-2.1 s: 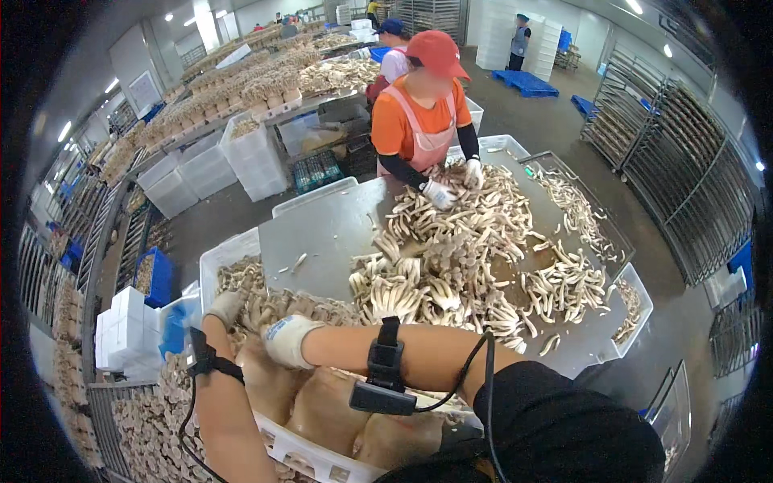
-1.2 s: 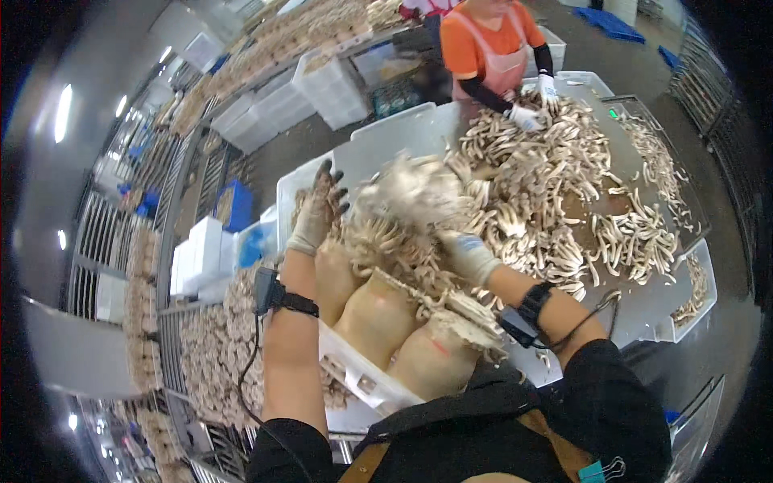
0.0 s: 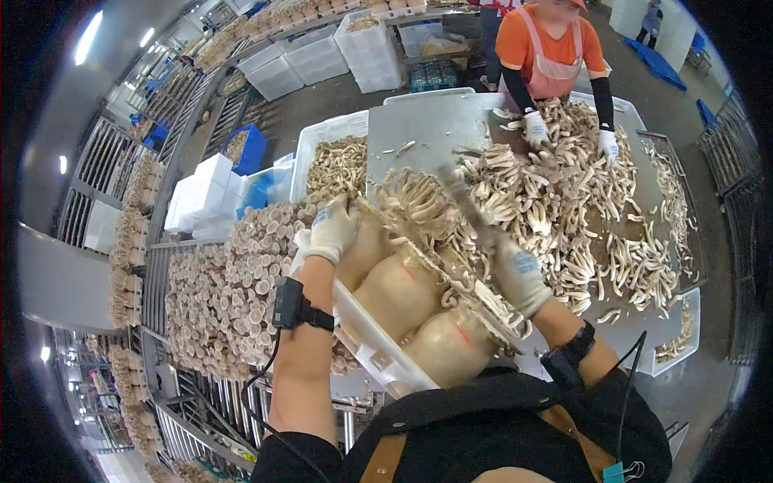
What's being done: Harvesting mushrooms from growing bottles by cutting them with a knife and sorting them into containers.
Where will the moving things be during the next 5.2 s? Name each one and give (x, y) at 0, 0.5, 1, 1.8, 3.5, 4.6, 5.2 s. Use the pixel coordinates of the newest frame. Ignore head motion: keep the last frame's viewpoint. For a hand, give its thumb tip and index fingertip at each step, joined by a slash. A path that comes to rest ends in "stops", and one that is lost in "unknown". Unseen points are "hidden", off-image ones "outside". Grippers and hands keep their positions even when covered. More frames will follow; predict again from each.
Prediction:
cleaver with wooden handle: (465, 205) (401, 190) (415, 210) (417, 212) (427, 209) (536, 323) (555, 372)
white crate of mushroom growing bottles: (401, 299) (402, 300) (405, 299) (403, 289) (407, 284) (418, 308) (449, 348)
cluster of long-stemmed mushrooms: (417, 203) (425, 192) (436, 184) (464, 143) hidden hidden hidden
cluster of long-stemmed mushrooms: hidden hidden hidden (426, 200) (449, 180) hidden hidden
left hand: (355, 208)/(345, 200) (362, 208)/(350, 199) (359, 210)/(351, 198) (346, 216)/(343, 202) (356, 217)/(352, 207) (322, 222)/(308, 215) (314, 359)/(311, 352)
right hand: (499, 248)/(492, 227) (431, 217)/(428, 199) (438, 236)/(436, 226) (439, 241)/(437, 237) (452, 226)/(451, 224) (537, 331)/(541, 317) (547, 392)/(551, 387)

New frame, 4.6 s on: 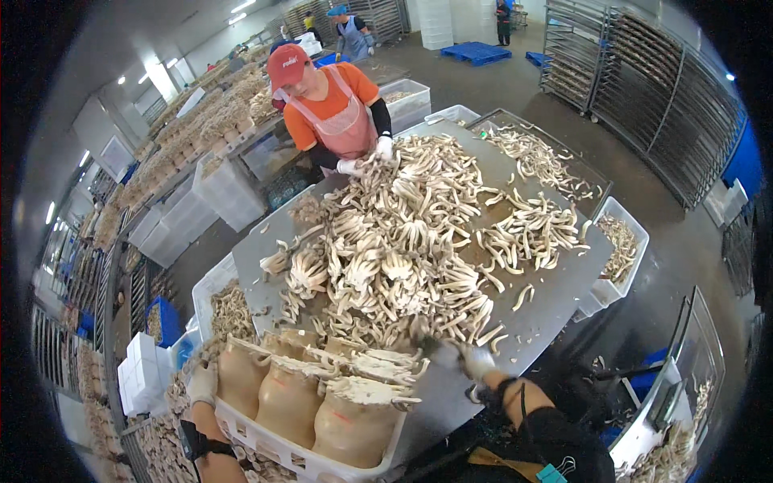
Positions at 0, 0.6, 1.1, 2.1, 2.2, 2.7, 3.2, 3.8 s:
cleaver with wooden handle: (442, 354) (491, 382) (503, 366) (534, 310) (517, 298) stops
white crate of mushroom growing bottles: (308, 398) (361, 419) (380, 390) (381, 368) stops
left hand: (212, 360)/(203, 359) (270, 476)/(268, 472) (315, 454)/(322, 445) (354, 450)/(356, 444) (331, 448)/(328, 443) (406, 326)/(376, 323) (407, 314)/(404, 318) (322, 296)/(321, 296)
right hand: (459, 358)/(454, 344) (507, 399)/(511, 392) (516, 388)/(522, 378) (529, 349)/(538, 329) (499, 333)/(503, 311) (427, 320)/(428, 307) (443, 299)/(442, 285) (410, 267)/(403, 266)

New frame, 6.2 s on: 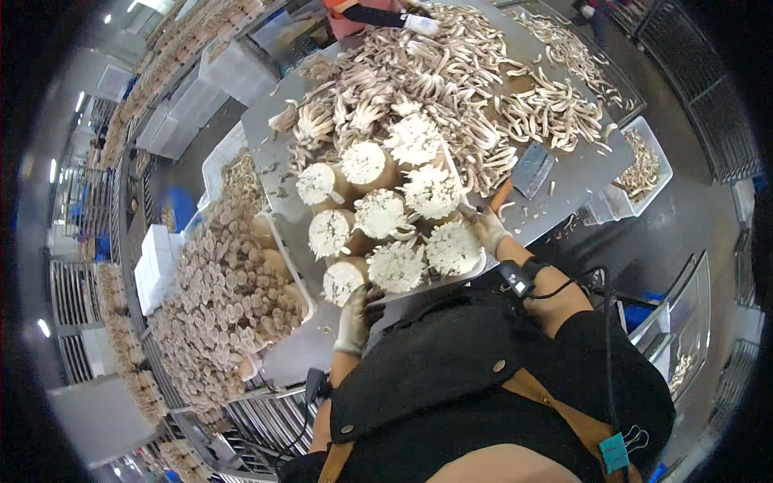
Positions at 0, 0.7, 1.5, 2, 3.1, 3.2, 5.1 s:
left hand: (360, 287)/(373, 285) (413, 250)/(392, 235) (410, 256)/(399, 249) (461, 205)/(466, 191) (384, 301)/(384, 291) (382, 301)/(381, 290) (361, 259)/(358, 252)
right hand: (475, 227)/(462, 204) (420, 225)/(423, 208) (405, 230)/(404, 229) (471, 195)/(467, 187) (427, 266)/(401, 247) (425, 266)/(396, 248) (470, 198)/(465, 197)

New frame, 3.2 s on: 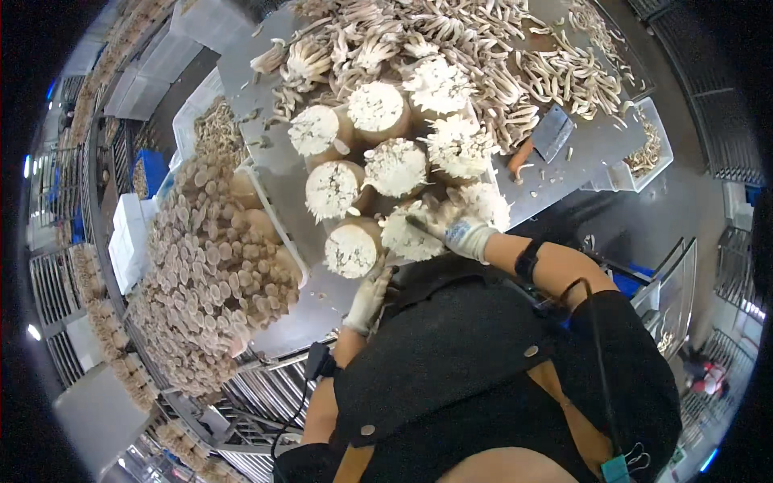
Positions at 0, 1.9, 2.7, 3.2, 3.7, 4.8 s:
white crate of mushroom growing bottles: (396, 169) (396, 169) (396, 169) (396, 169) (402, 175) (399, 325)
left hand: (390, 272)/(386, 258) (368, 226)/(363, 217) (468, 143)/(470, 134) (411, 105)/(393, 92) (337, 231)/(341, 230) (429, 355)/(424, 353)
right hand: (439, 232)/(408, 213) (494, 158)/(485, 156) (518, 166)/(513, 160) (629, 168)/(622, 163) (475, 121)/(470, 122) (360, 221)/(365, 221)

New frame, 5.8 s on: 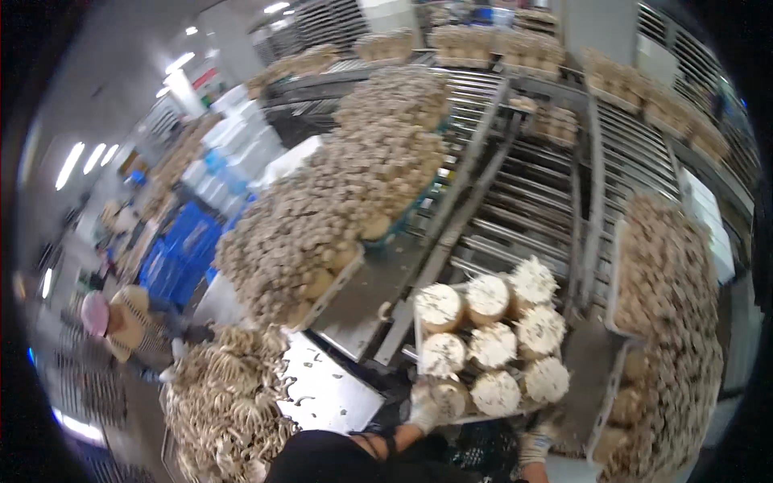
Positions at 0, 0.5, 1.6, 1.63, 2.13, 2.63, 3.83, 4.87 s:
white crate of mushroom growing bottles: (490, 348) (523, 301) (636, 231) stops
white crate of mushroom growing bottles: (662, 411) (662, 411) (647, 436) (646, 438) (639, 433) (572, 480) outside hidden
left hand: (445, 385)/(437, 374) (472, 316)/(455, 300) (462, 423)/(460, 410) (459, 429)/(458, 416) unknown
right hand: (519, 422)/(550, 402) (540, 364)/(565, 337) (593, 477)/(596, 469) (595, 475)/(598, 467) (598, 466)/(596, 461) outside outside outside

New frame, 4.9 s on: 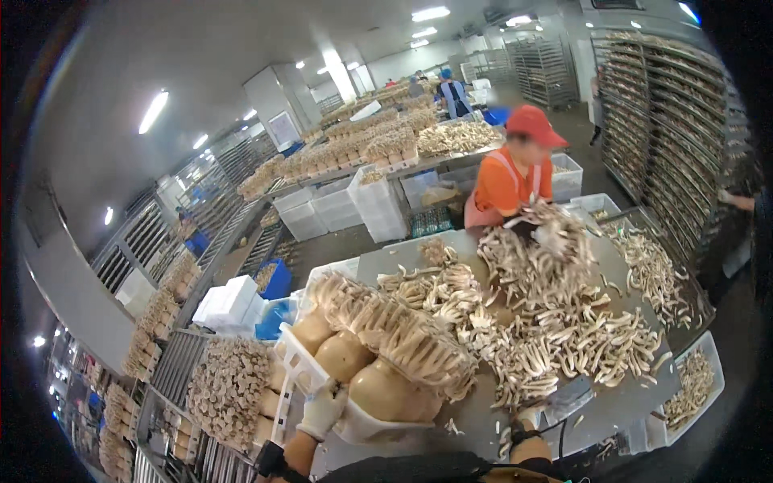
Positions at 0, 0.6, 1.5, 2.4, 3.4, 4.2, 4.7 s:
cleaver with wooden handle: (564, 401) (574, 397) hidden (530, 352) (426, 363) hidden hidden
white crate of mushroom growing bottles: (372, 360) (356, 357) (238, 368) (365, 349) (360, 360) (360, 351) (360, 351)
cluster of long-stemmed mushrooms: (441, 365) (409, 356) hidden (418, 344) (427, 340) (444, 339) (458, 348)
left hand: (346, 388)/(340, 390) (359, 392)/(365, 382) unknown
right hand: (530, 407)/(538, 403) (563, 405)/(563, 395) (509, 391)/(528, 370) (520, 411)/(529, 401) (461, 386)/(462, 381) (443, 376)/(445, 367) (455, 397)/(453, 380)

